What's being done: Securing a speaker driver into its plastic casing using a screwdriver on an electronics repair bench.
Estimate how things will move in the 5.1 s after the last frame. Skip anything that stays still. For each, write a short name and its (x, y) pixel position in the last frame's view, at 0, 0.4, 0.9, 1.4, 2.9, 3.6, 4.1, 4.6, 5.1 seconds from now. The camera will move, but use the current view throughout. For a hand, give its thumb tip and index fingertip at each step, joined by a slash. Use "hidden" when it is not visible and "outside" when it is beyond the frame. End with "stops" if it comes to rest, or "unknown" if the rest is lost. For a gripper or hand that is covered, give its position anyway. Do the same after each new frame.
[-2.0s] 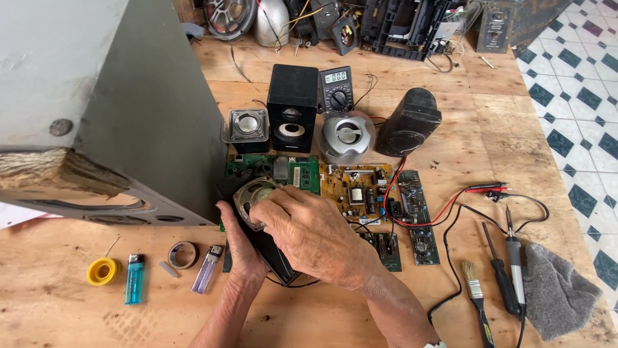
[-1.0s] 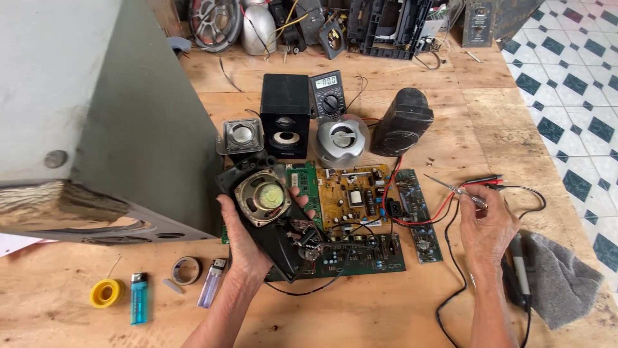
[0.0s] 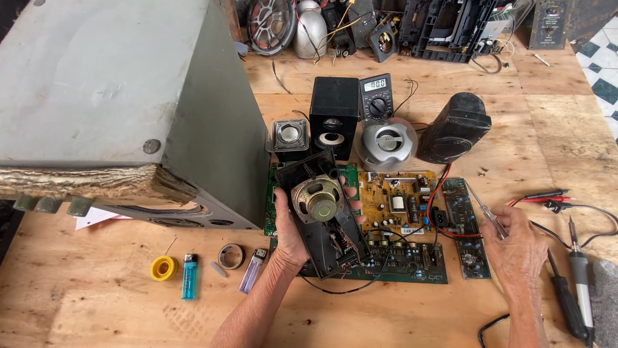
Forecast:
small clear-handled screwdriver: (487, 212) (531, 205) (521, 194) (513, 188) (503, 179) (488, 178) (483, 176) stops
right hand: (489, 223)/(498, 212) (538, 211)/(549, 211) (515, 185)/(526, 184) (512, 187)/(520, 185) (502, 185)/(501, 179) (486, 184)/(489, 181) (473, 181)/(485, 177) (474, 174)/(486, 179) (480, 180)/(487, 180)

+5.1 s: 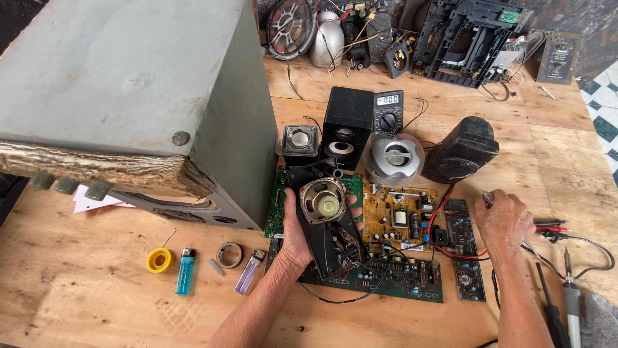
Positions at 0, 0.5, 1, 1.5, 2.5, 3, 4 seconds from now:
small clear-handled screwdriver: (487, 197) (496, 201) (468, 212) (378, 220) (359, 203) (362, 206) (365, 184)
right hand: (482, 203)/(490, 204) (487, 206)/(498, 208) (449, 214)/(462, 215) (374, 222)/(378, 214) (352, 204)/(354, 202) (347, 209)/(350, 207) (350, 186)/(351, 182)

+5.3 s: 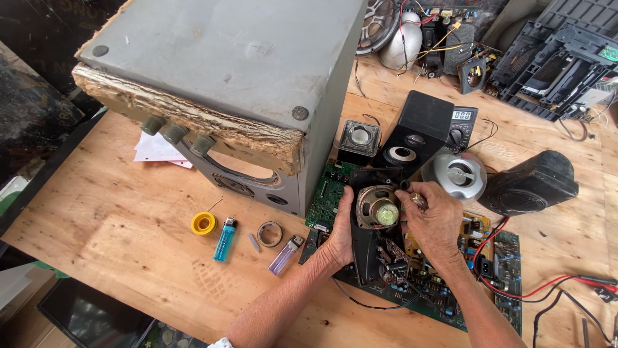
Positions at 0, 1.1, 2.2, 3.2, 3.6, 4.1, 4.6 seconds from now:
small clear-handled screwdriver: (414, 198) (418, 194) (462, 227) (442, 223) stops
left hand: (349, 182)/(388, 197) (351, 181)/(392, 196) (348, 186)/(403, 203) (348, 186)/(405, 208) stops
right hand: (401, 191)/(407, 191) (397, 195)/(399, 193) (444, 232)/(452, 216) (430, 222)/(433, 211) stops

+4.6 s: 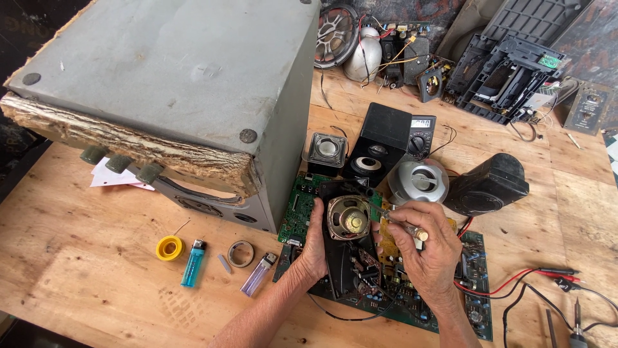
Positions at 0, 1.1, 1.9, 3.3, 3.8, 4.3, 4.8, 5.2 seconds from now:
black plastic casing with speaker driver: (349, 237) (348, 236) (349, 239) (411, 246) (357, 233) (345, 241) (340, 249) (339, 248)
small clear-handled screwdriver: (404, 225) (413, 209) (437, 215) (386, 263) (444, 232) (433, 216) (445, 219) (426, 218)
left hand: (316, 197)/(372, 215) (314, 197)/(373, 215) (315, 198)/(375, 215) (438, 223)/(418, 217) (352, 190)/(356, 190) (324, 203)/(367, 215) (313, 223)/(343, 218) (312, 219)/(351, 222)
right hand: (393, 224)/(396, 214) (401, 209)/(418, 204) (426, 212)/(444, 206) (403, 222)/(389, 223) (428, 222)/(418, 219) (429, 216)/(423, 214) (439, 220)/(441, 220) (432, 223)/(431, 230)

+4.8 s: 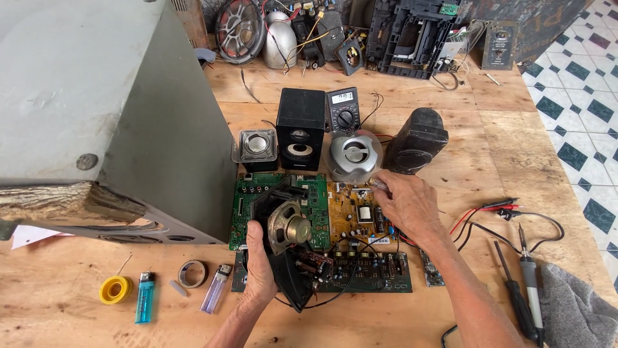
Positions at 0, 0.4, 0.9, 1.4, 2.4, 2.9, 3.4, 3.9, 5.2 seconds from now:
small clear-handled screwdriver: (381, 186) (369, 189) (364, 193) hidden hidden hidden (377, 185) (354, 197) (358, 195)
left hand: (248, 226)/(286, 212) (247, 222)/(293, 214) (249, 222)/(292, 215) (249, 221)/(287, 213) (249, 218)/(286, 211) (250, 217)/(287, 210) (250, 216)/(286, 209) (250, 216)/(280, 209) (245, 206)/(298, 201)
right hand: (376, 188)/(379, 188) (376, 192)/(376, 199) (374, 199)/(362, 188) (370, 203)/(348, 180) (377, 206)/(350, 179) (376, 201)/(353, 179) (379, 191)/(373, 185) (356, 200)/(345, 181) (327, 197)/(328, 190)

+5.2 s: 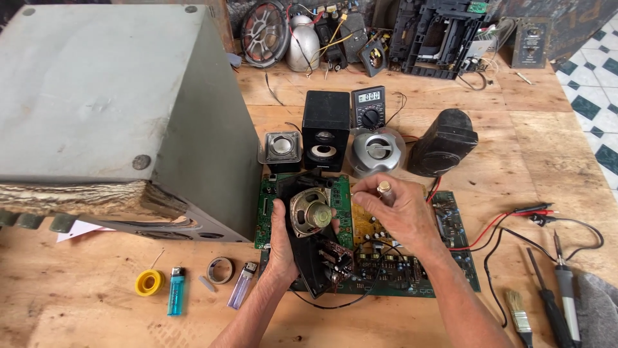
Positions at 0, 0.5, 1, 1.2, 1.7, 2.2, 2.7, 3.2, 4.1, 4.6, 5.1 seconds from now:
black plastic casing with speaker driver: (312, 230) (314, 223) (320, 207) (323, 203) (322, 200) (320, 197) (319, 203) (323, 217) (313, 217) stops
small clear-handled screwdriver: (387, 195) (374, 180) (386, 167) (391, 163) (396, 161) (386, 157) (386, 161) (377, 162) (352, 197) stops
left hand: (273, 204)/(324, 200) (268, 192)/(309, 186) (276, 170)/(302, 167) (276, 173)/(317, 167) (276, 167)/(316, 162) (281, 167)/(308, 164) (276, 174)/(311, 167) (285, 191)/(341, 183) (278, 199)/(300, 190) (278, 199)/(299, 188) (278, 199)/(309, 189)
right hand: (355, 197)/(356, 190) (338, 181)/(337, 173) (348, 170)/(348, 165) (355, 164)/(353, 163) (358, 167)/(355, 168) (357, 162)/(354, 164) (349, 173)/(346, 171) (349, 173)/(345, 177) (335, 210)/(330, 213) (335, 209)/(331, 209) (333, 206)/(335, 208)

